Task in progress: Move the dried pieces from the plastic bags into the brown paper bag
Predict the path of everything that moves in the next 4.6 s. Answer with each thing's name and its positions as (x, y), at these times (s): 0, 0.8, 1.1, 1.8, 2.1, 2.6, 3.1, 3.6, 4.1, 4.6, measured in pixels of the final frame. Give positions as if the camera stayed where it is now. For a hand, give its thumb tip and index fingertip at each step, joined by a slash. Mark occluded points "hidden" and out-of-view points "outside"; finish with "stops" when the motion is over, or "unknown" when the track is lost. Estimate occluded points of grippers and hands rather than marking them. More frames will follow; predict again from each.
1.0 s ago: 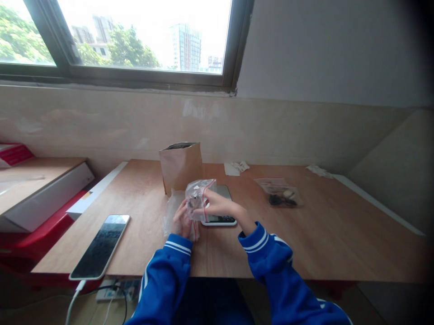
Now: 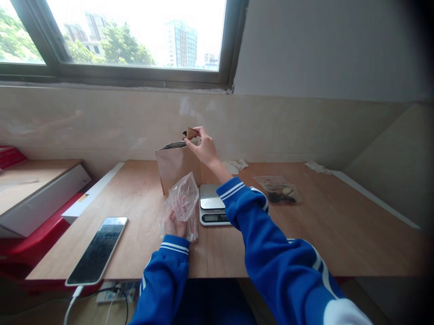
clear zip bag with red seal: (182, 199) (182, 199) (186, 198) (206, 205) (206, 201) (182, 211) stops
clear zip bag with red seal: (278, 192) (278, 192) (278, 192) (278, 192) (278, 192) (280, 190) (264, 217) (222, 242) stops
handful of white and dark dried pieces: (287, 191) (287, 191) (287, 191) (287, 191) (287, 191) (287, 190) (255, 224) hidden hidden hidden
left hand: (178, 206)/(178, 197) (178, 205)/(179, 197) (180, 205)/(180, 197) (190, 210)/(184, 201) (190, 214)/(186, 205) (163, 215)/(167, 209) (214, 221)/(213, 202) (214, 221)/(207, 226) (215, 225)/(210, 231) (215, 223)/(211, 237)
right hand: (185, 140)/(191, 131) (183, 151)/(182, 142) (197, 161)/(194, 158) (213, 215)/(214, 204) (225, 216)/(222, 209) (271, 200)/(271, 192) (286, 214)/(292, 208) (228, 215)/(231, 228) (218, 227)/(215, 233) (218, 226)/(215, 236)

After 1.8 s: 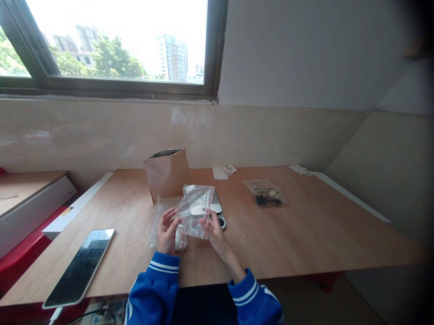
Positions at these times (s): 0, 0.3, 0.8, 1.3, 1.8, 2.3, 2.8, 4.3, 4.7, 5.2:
clear zip bag with red seal: (194, 211) (194, 207) (171, 219) stops
clear zip bag with red seal: (265, 194) (265, 194) (266, 193) (248, 220) (205, 247) (204, 243) (205, 245) (206, 236) (204, 234) (206, 238)
handful of white and dark dried pieces: (273, 194) (273, 194) (272, 193) (240, 227) hidden hidden hidden (202, 248) (202, 246) (204, 252)
left hand: (179, 218)/(173, 209) (178, 222)/(175, 213) (152, 225)/(157, 218) (200, 227)/(200, 208) (200, 227)/(194, 232) (202, 231)/(198, 237) (201, 229)/(199, 243) (189, 226)/(200, 222) (187, 226)/(183, 214) (194, 229)/(195, 219)
right hand: (201, 221)/(203, 211) (213, 222)/(211, 215) (259, 203)/(259, 196) (268, 216)/(274, 210) (214, 220)/(217, 233) (204, 232)/(203, 239) (204, 231)/(202, 242) (223, 219)/(223, 231) (215, 228)/(211, 225) (203, 237)/(206, 212)

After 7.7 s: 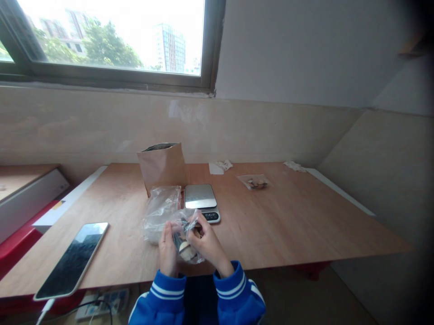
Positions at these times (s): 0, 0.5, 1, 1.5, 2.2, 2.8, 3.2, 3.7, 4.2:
clear zip bag with red seal: (186, 236) (177, 231) (168, 216) (163, 213) (164, 214) (164, 215) (164, 215) (164, 213) (165, 210)
handful of dark dried pieces: (195, 228) (193, 225) (206, 183) (162, 133) (159, 152) (159, 156) hidden hidden hidden
handful of white and dark dried pieces: (187, 252) (181, 245) (173, 227) (169, 222) (170, 223) (171, 223) (170, 222) (170, 221) (172, 217)
left hand: (169, 222)/(178, 222) (163, 225)/(173, 222) (158, 217)/(174, 210) (167, 214)/(170, 210) (167, 215)/(170, 211) (167, 214)/(169, 212) (168, 215)/(169, 212) (162, 214)/(169, 210) (166, 218)/(164, 204)
right hand: (187, 231)/(188, 228) (182, 229)/(187, 226) (202, 182)/(209, 175) (159, 134)/(156, 122) (151, 155)/(151, 152) (148, 160)/(155, 161) (146, 151)/(157, 157) (160, 149)/(160, 161) (173, 205)/(169, 205)

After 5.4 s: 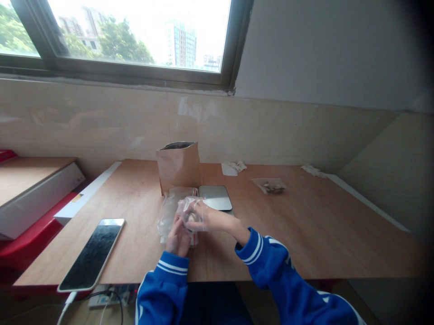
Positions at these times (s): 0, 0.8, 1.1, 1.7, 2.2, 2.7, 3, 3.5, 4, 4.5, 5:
clear zip bag with red seal: (189, 215) (178, 214) (180, 212) (178, 216) (177, 216) (189, 218) (192, 218) (206, 233) (185, 212) (180, 213) (180, 213)
clear zip bag with red seal: (270, 186) (270, 186) (270, 186) (270, 186) (270, 186) (270, 186) (270, 186) (270, 186) (270, 186) (270, 183) (280, 201)
handful of white and dark dried pieces: (192, 217) (198, 202) (192, 147) (178, 146) hidden hidden hidden hidden hidden hidden hidden
left hand: (183, 216)/(184, 206) (174, 214)/(178, 203) (172, 214)/(175, 204) (170, 215)/(173, 205) (168, 215)/(173, 205) (180, 216)/(182, 209) (184, 217)/(182, 210) (188, 215)/(188, 217) (186, 209)/(174, 200) (172, 202)/(161, 188) (194, 222)/(195, 213)
right hand: (189, 227)/(188, 216) (193, 207)/(191, 199) (186, 143)/(189, 138) (176, 147)/(174, 141) (186, 151)/(184, 151) (202, 194)/(195, 200) (214, 204)/(206, 200) (214, 226)/(215, 235) (208, 214)/(202, 220) (266, 194)/(268, 186) (284, 203)/(285, 203)

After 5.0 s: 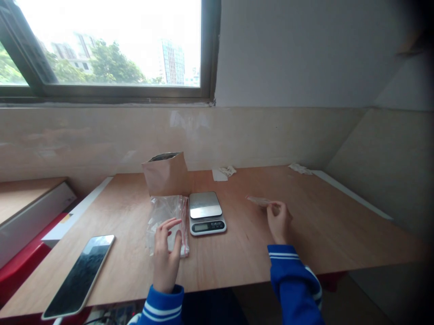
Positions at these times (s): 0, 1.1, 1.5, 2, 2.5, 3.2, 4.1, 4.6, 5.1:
clear zip bag with red seal: (265, 203) (210, 233) (215, 243) (227, 239) (218, 241) (214, 237) (170, 219) stops
tan dried slices: hidden hidden hidden (221, 233) (207, 238) (207, 239) (207, 216) (168, 150) hidden
left hand: (179, 232)/(180, 223) (214, 234)/(212, 242) (217, 235)/(214, 246) (192, 230)/(200, 242) (201, 231)/(217, 228) (199, 232)/(201, 227) (164, 219)/(172, 213) unknown
right hand: (270, 205)/(271, 204) (213, 234)/(216, 247) (213, 238)/(217, 252) (254, 226)/(249, 241) (241, 225)/(240, 241) (213, 235)/(214, 223) (206, 222)/(208, 210) (170, 153)/(167, 148) (168, 161)/(162, 160)

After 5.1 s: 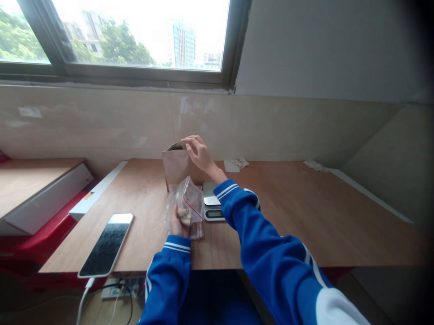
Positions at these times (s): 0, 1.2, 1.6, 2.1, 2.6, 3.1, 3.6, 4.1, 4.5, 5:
tan dried slices: (184, 215) (196, 195) (199, 192) (195, 124) (183, 140) (180, 142) hidden hidden hidden hidden
left hand: (179, 205)/(188, 199) (188, 204)/(185, 199) (182, 205)/(180, 204) (184, 206)/(184, 203) stops
right hand: (189, 146)/(182, 145) (193, 211)/(190, 196) (195, 202)/(192, 192) (188, 130)/(195, 120) (181, 143)/(179, 138) (187, 144)/(181, 142) (187, 144)/(185, 142) (188, 141)/(188, 141) (187, 143)/(189, 146) (198, 185)/(195, 187)

